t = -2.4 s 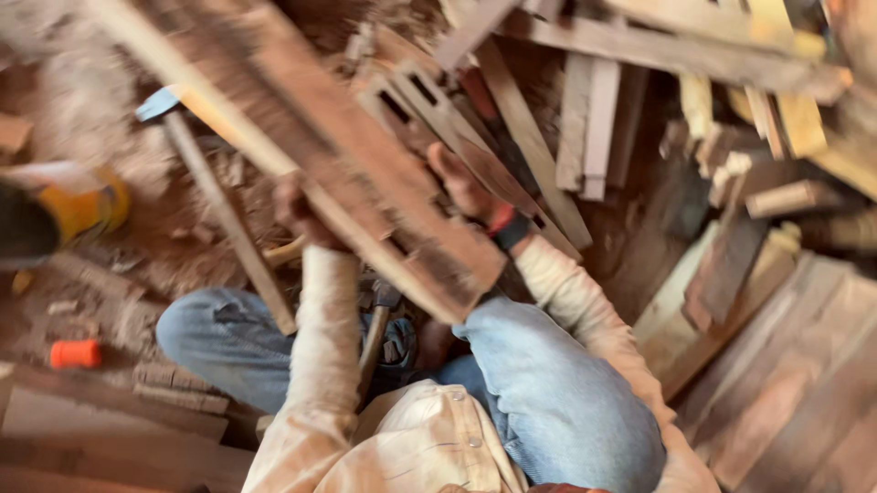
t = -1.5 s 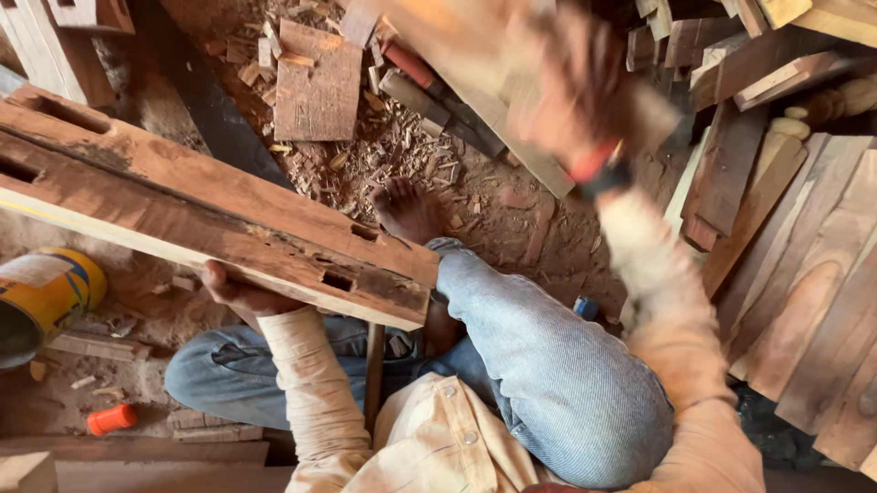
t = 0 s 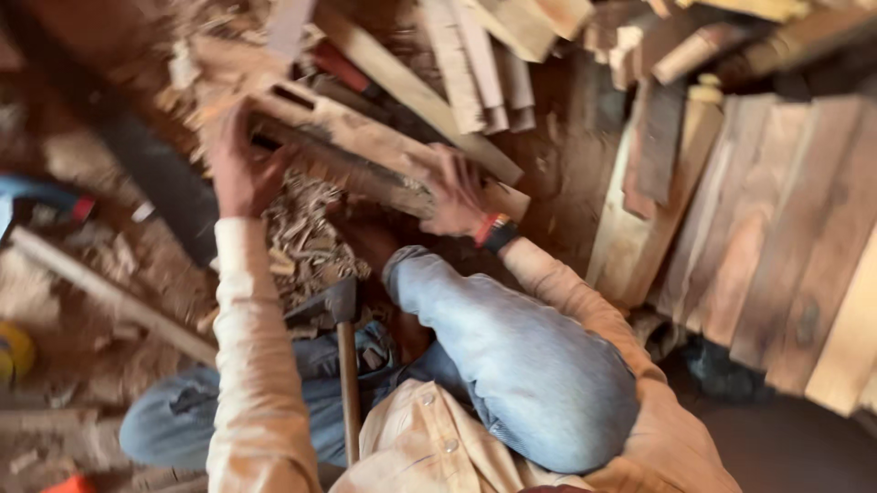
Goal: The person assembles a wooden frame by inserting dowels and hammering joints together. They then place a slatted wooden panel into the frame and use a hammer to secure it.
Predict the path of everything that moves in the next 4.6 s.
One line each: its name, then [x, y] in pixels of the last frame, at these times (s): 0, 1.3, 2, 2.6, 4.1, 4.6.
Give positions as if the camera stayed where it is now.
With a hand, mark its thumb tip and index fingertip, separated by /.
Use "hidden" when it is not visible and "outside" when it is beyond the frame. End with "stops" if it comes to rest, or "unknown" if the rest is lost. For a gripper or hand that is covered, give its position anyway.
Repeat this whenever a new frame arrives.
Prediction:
dark brown plank with tenon ends: hidden hidden [555, 127] [458, 130] [461, 112] [437, 86]
hand saw with wooden handle: [126, 144] [126, 144] [126, 144] [126, 144] [154, 200] [184, 266]
left hand: [298, 148]/[247, 97] [278, 151]/[231, 102] [387, 148]/[365, 113] [338, 185]/[293, 108] [239, 275]/[205, 272] [277, 313]/[225, 296]
right hand: [425, 224]/[412, 157] [688, 58]/[697, 78] [447, 176]/[505, 163] [448, 178]/[477, 147] [297, 79]/[253, 28] [307, 95]/[270, 48]

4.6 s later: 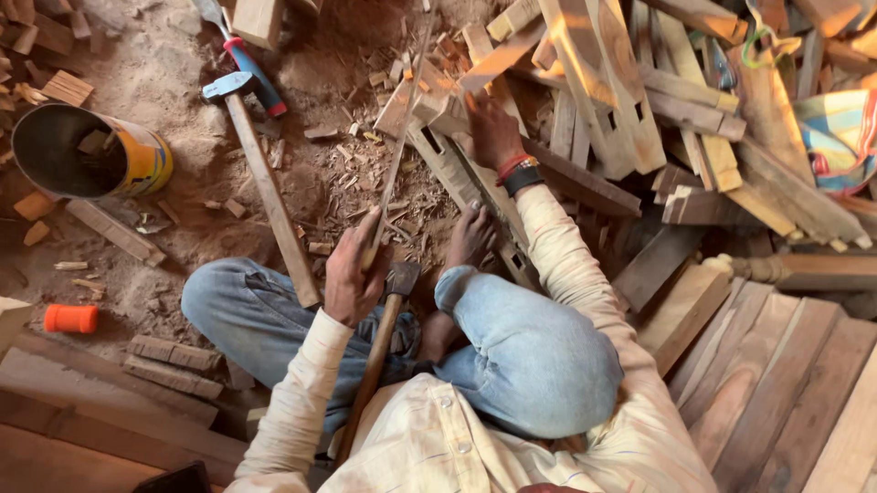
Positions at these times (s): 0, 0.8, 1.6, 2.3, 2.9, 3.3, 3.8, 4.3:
hand saw with wooden handle: [397, 157] [436, 87] [415, 147] [402, 192] [407, 157] [419, 108] [389, 234] [387, 235]
left hand: [384, 247]/[371, 208] [427, 170]/[416, 127] [401, 243]/[391, 199] [392, 283]/[382, 241] [399, 250]/[384, 207] [406, 195]/[403, 149] [371, 335]/[361, 292] [374, 332]/[362, 291]
right hand: [459, 132]/[459, 92] [445, 124]/[435, 92] [443, 109]/[439, 88] [456, 108]/[462, 89] [452, 110]/[458, 91] [451, 107]/[454, 98] [453, 106]/[459, 93] [451, 110]/[462, 95]

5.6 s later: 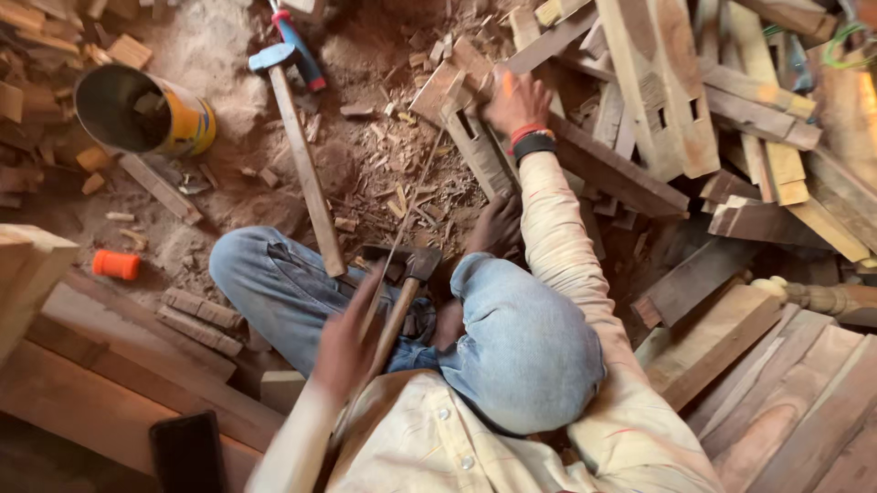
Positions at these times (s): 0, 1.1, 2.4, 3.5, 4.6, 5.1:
hand saw with wooden handle: [407, 212] [471, 60] [469, 67] [442, 133] [396, 242] [412, 193]
left hand: [388, 308]/[379, 263] [449, 136]/[449, 90] [445, 147]/[445, 102] [422, 208]/[420, 167] [370, 344]/[358, 303] [390, 279]/[387, 239]
right hand: [484, 102]/[498, 67] [491, 94]/[501, 46] [505, 91]/[502, 59] [497, 83]/[501, 63] [476, 100]/[503, 82] [483, 96]/[502, 77]

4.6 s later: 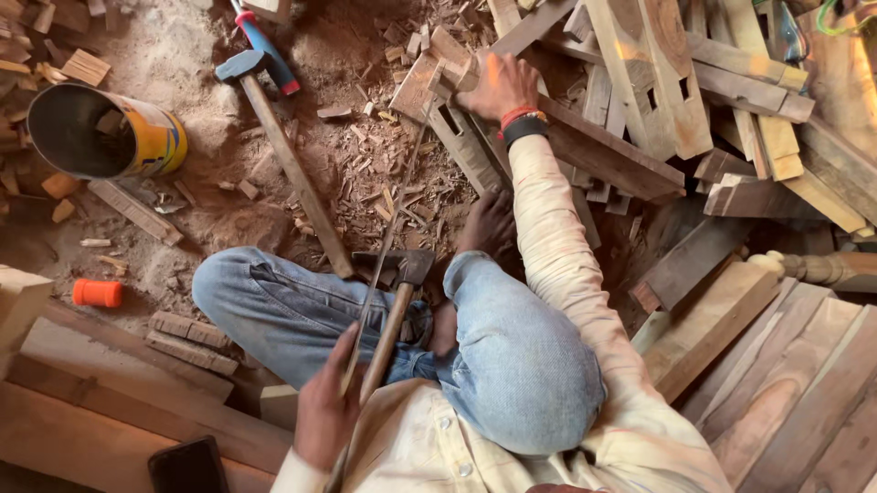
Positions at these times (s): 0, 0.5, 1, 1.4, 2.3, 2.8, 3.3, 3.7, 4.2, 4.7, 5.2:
hand saw with wooden handle: [385, 246] [398, 195] [448, 55] [410, 173] [446, 62] [433, 93] [387, 232] [413, 139] [434, 89] [400, 179] [374, 246]
left hand: [366, 352]/[351, 313] [382, 284]/[376, 244] [431, 145]/[425, 104] [387, 266]/[387, 222] [429, 155]/[422, 114] [420, 169]/[416, 123] [368, 321]/[359, 279] [405, 214]/[395, 171] [421, 172]/[413, 127] [384, 259]/[376, 221] [356, 340]/[348, 302]
right hand: [457, 92]/[483, 71] [464, 87]/[483, 66] [476, 79]/[485, 50] [474, 89]/[482, 67] [474, 85]/[478, 46] [473, 81]/[476, 53] [456, 98]/[475, 57] [468, 91]/[478, 60] [475, 91]/[475, 58] [457, 95]/[474, 51] [445, 88]/[477, 59]

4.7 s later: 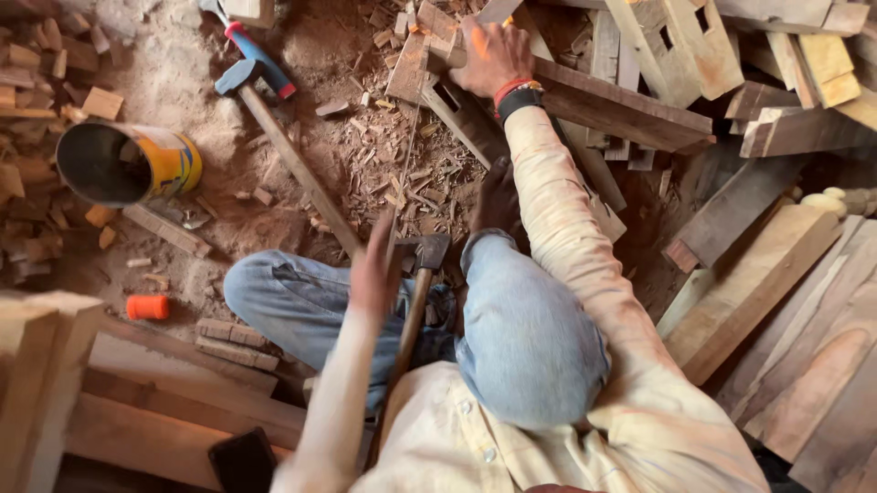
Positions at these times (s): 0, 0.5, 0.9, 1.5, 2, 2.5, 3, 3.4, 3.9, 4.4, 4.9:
dark brown plank with tenon ends: [581, 100] [583, 90] [583, 92] [583, 93] [581, 101] [537, 140] [534, 117] [780, 56] [579, 103] stops
hand saw with wooden handle: [407, 164] [389, 235] [401, 147] [401, 148] [337, 184] [305, 151] [319, 146] [324, 135] [352, 174] [406, 156] [434, 65]
left hand: [402, 245]/[388, 209] [384, 328]/[370, 292] [404, 225]/[392, 188] [407, 230]/[392, 190] [346, 309]/[332, 285] [335, 299]/[314, 278] [344, 294]/[316, 272] [347, 294]/[320, 272] [355, 287]/[329, 260] [410, 253]/[388, 215] [437, 156]/[419, 114]
right hand: [455, 67]/[466, 18] [441, 63]/[471, 25] [452, 58]/[466, 21] [450, 57]/[464, 8] [421, 65]/[452, 22] [627, 147]/[685, 154] [667, 150]/[667, 177] outside [448, 67]/[462, 32] [443, 59]/[437, 19] [446, 56]/[442, 40]

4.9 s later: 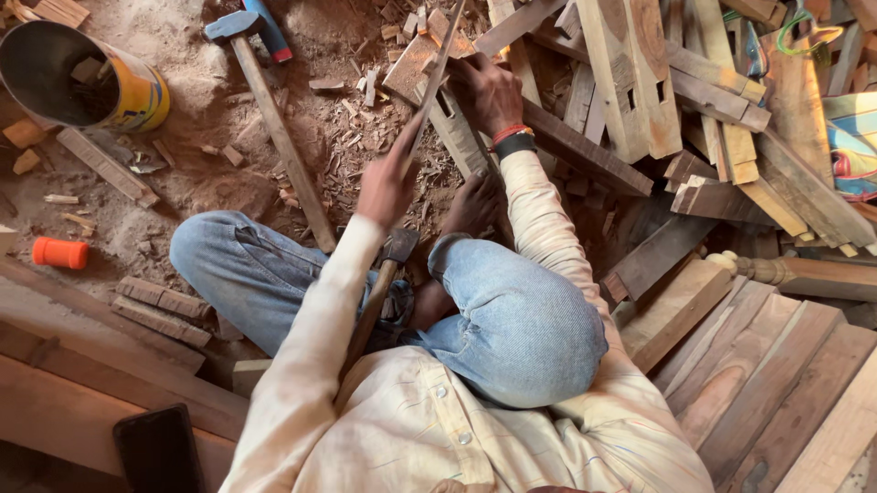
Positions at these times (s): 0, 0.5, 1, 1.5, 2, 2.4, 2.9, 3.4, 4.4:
hand saw with wooden handle: [438, 71] [409, 146] [393, 203] [432, 81] [449, 31] [397, 199] [400, 179] [439, 54] [390, 192]
left hand: [422, 157]/[416, 112] [400, 228]/[390, 183] [377, 304]/[368, 258] [416, 170]/[408, 117] [424, 133]/[420, 81] [379, 305]/[369, 261] [388, 279]/[378, 235] [420, 153]/[412, 99] [381, 265]/[374, 223]
right hand: [446, 67]/[446, 52] [443, 74]/[450, 54] [456, 83]/[465, 53] [458, 66]/[466, 39] [458, 65]/[464, 48] [465, 63]/[465, 44] [458, 72]/[468, 53] [458, 62]/[466, 47] [451, 75]/[462, 39]

